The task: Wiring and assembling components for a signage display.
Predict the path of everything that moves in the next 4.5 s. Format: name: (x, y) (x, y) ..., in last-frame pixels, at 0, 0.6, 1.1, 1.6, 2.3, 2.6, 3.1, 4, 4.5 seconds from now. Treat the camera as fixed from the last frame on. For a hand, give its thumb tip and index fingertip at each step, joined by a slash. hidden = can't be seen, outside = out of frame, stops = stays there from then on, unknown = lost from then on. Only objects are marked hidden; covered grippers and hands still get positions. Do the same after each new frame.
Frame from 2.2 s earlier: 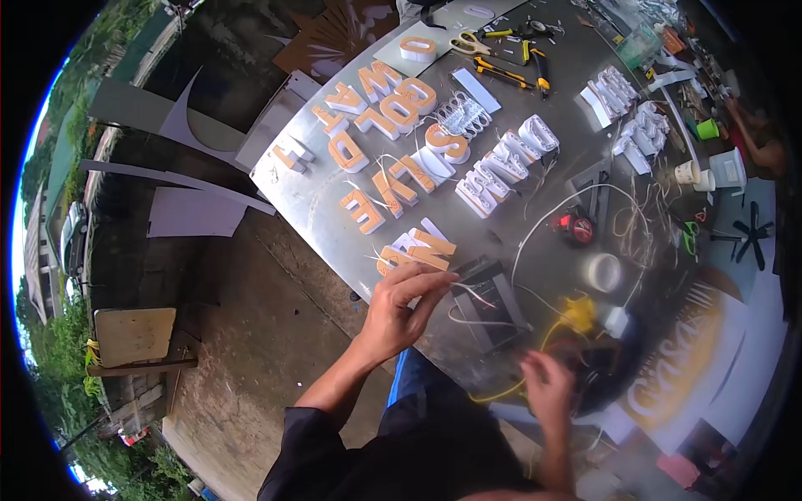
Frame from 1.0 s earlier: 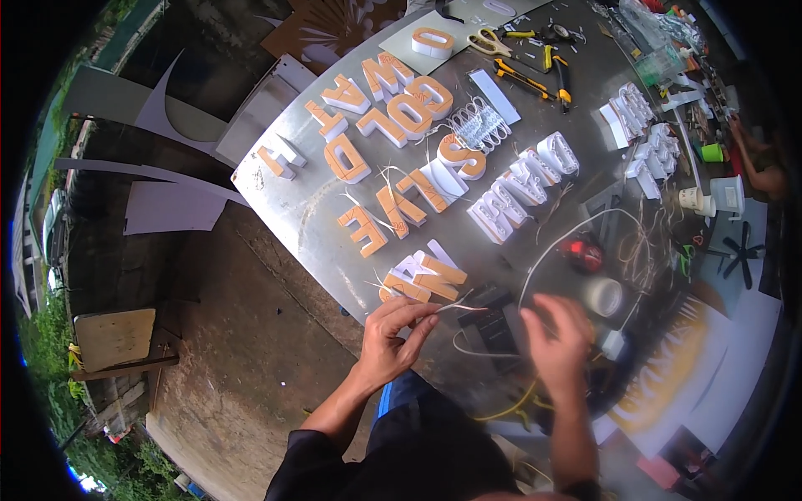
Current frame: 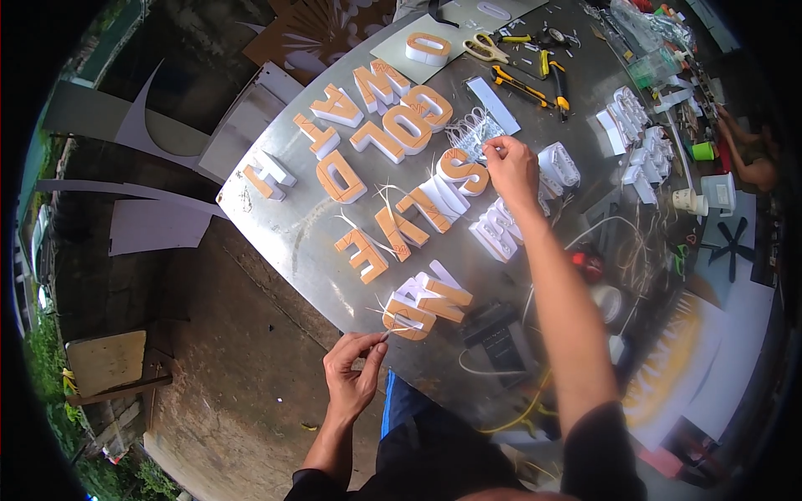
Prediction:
orange and white letter S: (462, 172) (463, 164) (467, 169) (481, 177) stops
short white wire: (396, 331) (392, 332) (411, 288) hidden hidden hidden hidden hidden hidden
short white wire: hidden hidden hidden hidden hidden hidden hidden (625, 435) (579, 420)
left hand: (383, 344)/(383, 334) (381, 345)/(381, 336) (392, 295)/(400, 282) (471, 172)/(477, 169) (466, 167)/(477, 166) (445, 218)/(453, 206) (480, 407)/(490, 401) outside outside
right hand: (488, 145)/(492, 145) (464, 180)/(477, 155) (482, 174)/(496, 150) (553, 322)/(565, 299) (557, 366)/(571, 346) outside outside (600, 457)/(611, 445) (586, 413)/(591, 410)

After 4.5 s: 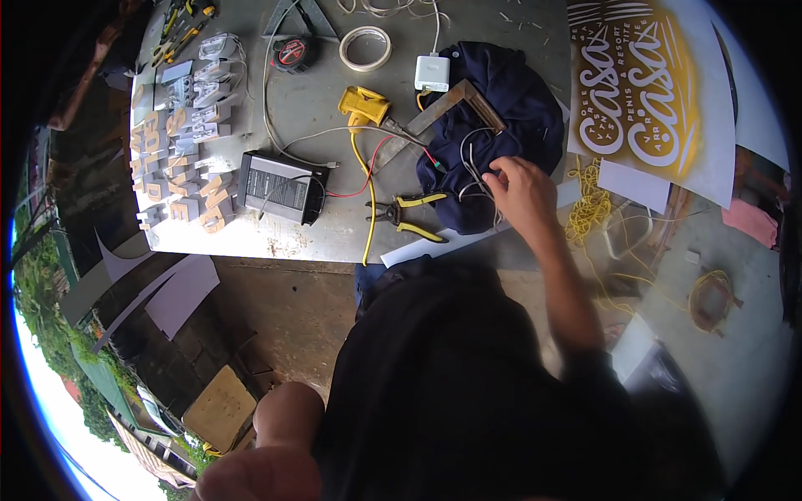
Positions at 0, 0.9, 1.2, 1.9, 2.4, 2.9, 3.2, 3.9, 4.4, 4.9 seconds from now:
short white wire: (476, 188) (493, 187) (487, 288) (484, 313) (481, 294) (497, 316) (484, 342) (475, 406) (421, 414) (372, 380)
left hand: outside (366, 267)/(358, 249) (443, 256)/(438, 231) (443, 256)/(441, 249) (435, 243)/(436, 237) (438, 263)/(441, 257) (445, 280)/(445, 272) (413, 330)/(418, 329) (381, 342)/(385, 336) (353, 335)/(357, 331)
right hand: (488, 173)/(496, 166) (508, 182)/(509, 181) (468, 246)/(469, 246) (459, 262)/(460, 250) (451, 253)/(449, 233) (454, 268)/(456, 259) (465, 285)/(472, 277) (437, 336)/(434, 341) (398, 344)/(390, 347) (369, 361)/(360, 359)

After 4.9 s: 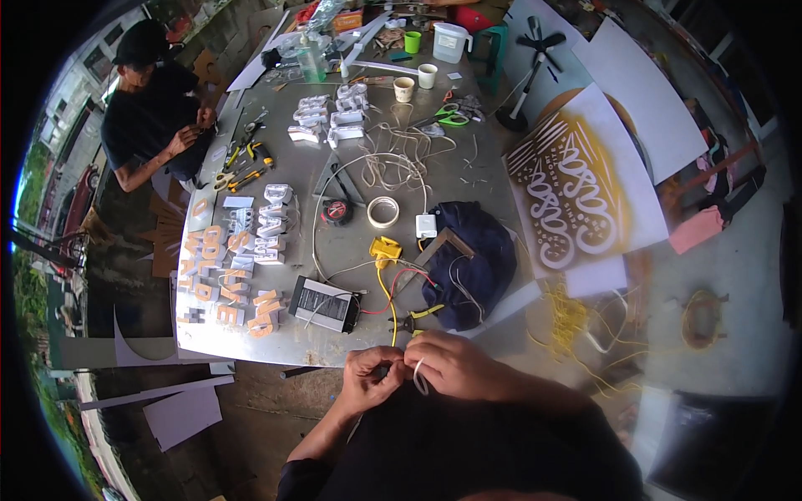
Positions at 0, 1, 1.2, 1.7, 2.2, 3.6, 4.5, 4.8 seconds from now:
short white wire: (419, 378) (404, 364) (391, 362) (390, 366) (394, 365) (407, 374) (400, 387) (393, 388)
left hand: (401, 362)/(403, 359) (399, 349)/(398, 352) (401, 350)/(402, 354) (402, 360)/(407, 359) (403, 360)/(409, 360) (393, 362)/(402, 359) (402, 380)/(400, 371) (404, 375)/(401, 370)

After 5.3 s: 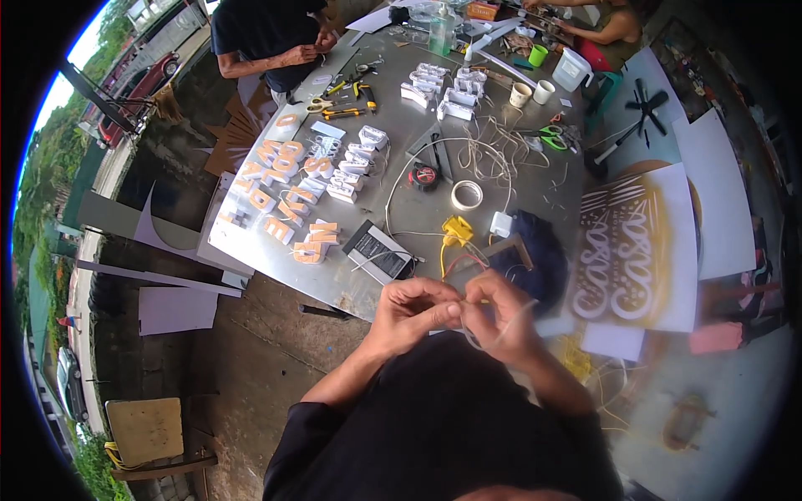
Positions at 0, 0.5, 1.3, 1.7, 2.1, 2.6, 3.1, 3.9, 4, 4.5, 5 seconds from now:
short white wire: (482, 346) (486, 350) (508, 335) (477, 344) (471, 334) (460, 334) (449, 339) (442, 346) (454, 343) (414, 346) (416, 346)
left hand: (451, 307)/(455, 300) (458, 298)/(458, 296) (452, 297)/(449, 293) (438, 291)/(434, 288) (448, 289)/(451, 281) (443, 286)/(451, 284) (440, 280)/(443, 274) (435, 280)/(437, 276) (440, 285)/(441, 280) (439, 287)/(440, 294) (434, 280)/(439, 286)
right hand: (465, 305)/(470, 297) (474, 300)/(477, 293) (471, 298)/(474, 290) (472, 290)/(475, 283) (467, 280)/(471, 274) (462, 281)/(460, 271) (460, 286)/(464, 282) (457, 288)/(464, 289) (463, 282)/(470, 284) (448, 282)/(449, 277) (452, 277)/(446, 276)

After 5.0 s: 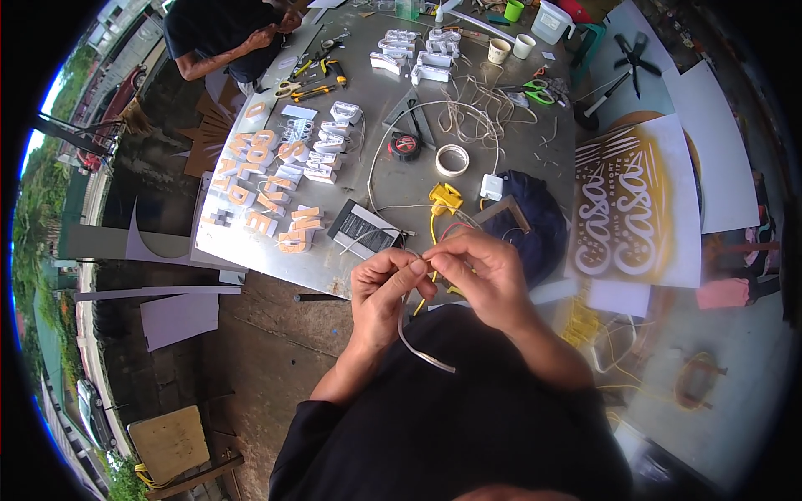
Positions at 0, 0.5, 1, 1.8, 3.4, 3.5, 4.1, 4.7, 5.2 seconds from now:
short white wire: (405, 338) (409, 335) (443, 336) (489, 341) (494, 312) (492, 309) (471, 261) (469, 266) (436, 283)
left hand: (417, 264)/(424, 269) (421, 259)/(427, 264) (442, 259)/(445, 258) (469, 267)/(474, 269) (484, 263)/(481, 260) (484, 264)/(482, 263) (455, 243)/(461, 245) (459, 260)/(468, 269) (427, 288)/(433, 271)
right hand: (436, 258)/(430, 258) (444, 263)/(436, 255) (460, 264)/(461, 255) (488, 274)/(488, 272) (488, 250)/(486, 252) (488, 250)/(485, 250) (495, 289)/(487, 269) (477, 267)/(471, 266) (445, 284)/(435, 296)

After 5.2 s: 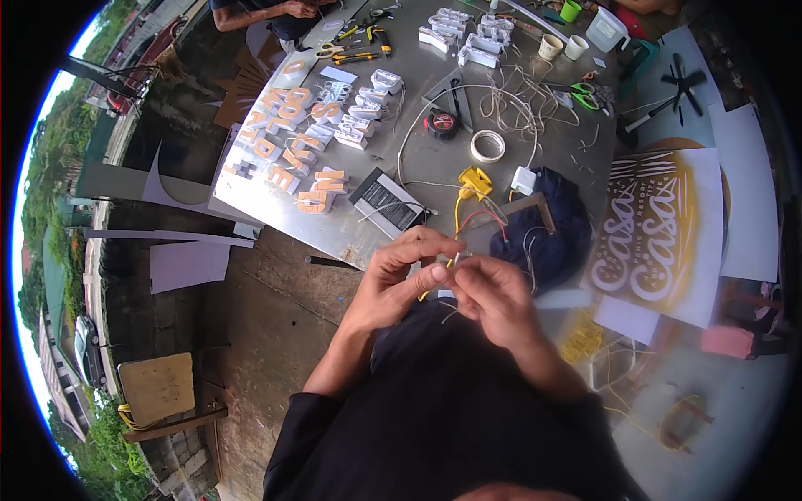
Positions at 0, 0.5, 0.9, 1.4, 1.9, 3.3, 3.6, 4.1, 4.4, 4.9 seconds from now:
short white wire: (454, 266) (433, 252) (432, 225) (416, 258) (426, 281) (426, 319) hidden hidden hidden hidden
left hand: (444, 269)/(453, 253) (419, 233)/(426, 234) (429, 245)/(434, 237) (408, 240)/(417, 240) (414, 263)/(418, 257) (420, 318)/(418, 308) (417, 326)/(418, 316) (409, 337)/(417, 326) (404, 341)/(412, 332) (409, 356)/(414, 348)
right hand: (463, 269)/(450, 279) (443, 273)/(430, 272) (439, 261)/(434, 262) (429, 272)/(425, 268) (445, 287)/(439, 286) (427, 325)/(428, 317) (425, 330)/(426, 324) (421, 339)/(421, 333) (414, 345)/(413, 339) (422, 363)/(414, 355)

